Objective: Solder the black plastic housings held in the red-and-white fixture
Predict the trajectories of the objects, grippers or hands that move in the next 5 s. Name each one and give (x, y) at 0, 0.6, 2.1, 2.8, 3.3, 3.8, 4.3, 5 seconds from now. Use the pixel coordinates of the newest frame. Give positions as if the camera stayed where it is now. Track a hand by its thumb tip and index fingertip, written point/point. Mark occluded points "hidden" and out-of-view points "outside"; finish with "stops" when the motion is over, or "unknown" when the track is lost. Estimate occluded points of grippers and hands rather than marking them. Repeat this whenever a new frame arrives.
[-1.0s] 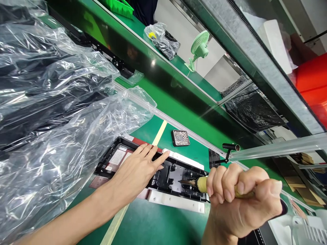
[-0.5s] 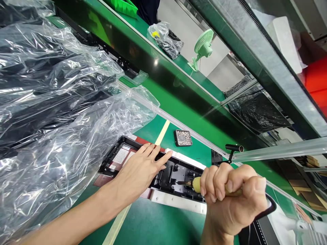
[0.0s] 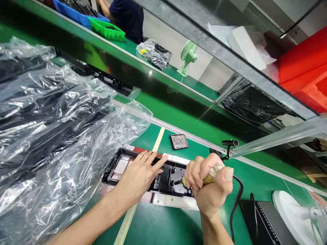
yellow-handled soldering iron with black cord: (200, 178) (206, 176) (215, 177) (213, 177) (214, 177) (212, 176) stops
right hand: (227, 163)/(205, 179) (206, 160)/(199, 178) (215, 171)/(191, 170) (215, 170)/(195, 174) (224, 173)/(194, 172) (213, 169)/(191, 172) stops

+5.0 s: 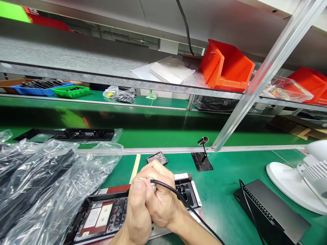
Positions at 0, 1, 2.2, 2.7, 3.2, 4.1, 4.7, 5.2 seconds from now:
yellow-handled soldering iron with black cord: (153, 184) (153, 184) (153, 185) (153, 185) (153, 184) (153, 187) (152, 187) (147, 181)
right hand: (141, 180)/(132, 190) (141, 180)/(133, 191) (141, 180)/(132, 189) (141, 180)/(131, 190) (141, 180)/(132, 189) (138, 184)/(130, 193) (140, 183)/(130, 193) (135, 174)/(124, 184)

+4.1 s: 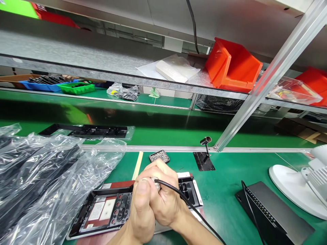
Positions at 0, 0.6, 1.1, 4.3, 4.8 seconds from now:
yellow-handled soldering iron with black cord: (157, 184) (157, 183) (152, 178) stops
left hand: (143, 180)/(158, 192) (137, 184)/(164, 196) (131, 176)/(159, 174) unknown
right hand: (144, 180)/(135, 189) (146, 180)/(135, 189) (141, 170)/(130, 180) (144, 170)/(142, 187) (144, 171)/(140, 187)

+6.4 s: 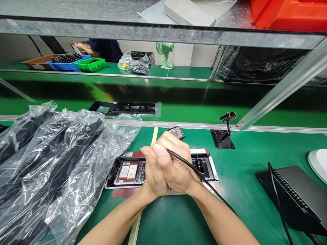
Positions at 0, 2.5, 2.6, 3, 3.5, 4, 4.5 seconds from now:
yellow-handled soldering iron with black cord: (167, 154) (166, 156) (166, 156) (167, 156) (171, 156) (160, 167) (160, 168)
right hand: (154, 147)/(155, 161) (152, 150)/(154, 164) (152, 151)/(155, 164) (156, 149)/(154, 164) (158, 147)/(148, 160) (171, 146)/(161, 161) (180, 146)/(168, 163)

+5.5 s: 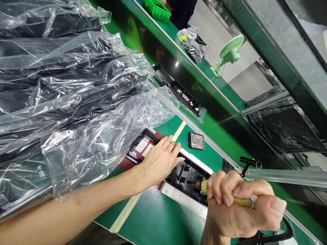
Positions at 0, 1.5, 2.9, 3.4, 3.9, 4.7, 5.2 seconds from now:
left hand: (184, 159)/(180, 145) (184, 159)/(180, 146) (186, 168)/(180, 144) (185, 175)/(181, 143) (183, 174)/(181, 145) stops

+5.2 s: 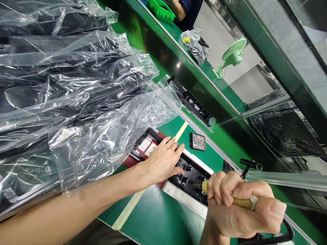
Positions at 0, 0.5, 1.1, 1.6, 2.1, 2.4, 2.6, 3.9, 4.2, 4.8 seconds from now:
yellow-handled soldering iron with black cord: (212, 189) (213, 190) (216, 191) (215, 192) (214, 188) (215, 189) (215, 191) (221, 191) (226, 189) (216, 191)
right hand: (283, 202)/(240, 202) (275, 199)/(240, 201) (272, 194)/(241, 202) (268, 205)/(245, 214) (259, 186)/(244, 200) (252, 189)/(242, 198) (259, 192)/(250, 208) (292, 205)/(265, 212) (307, 211)/(273, 211) (274, 196)/(258, 209)

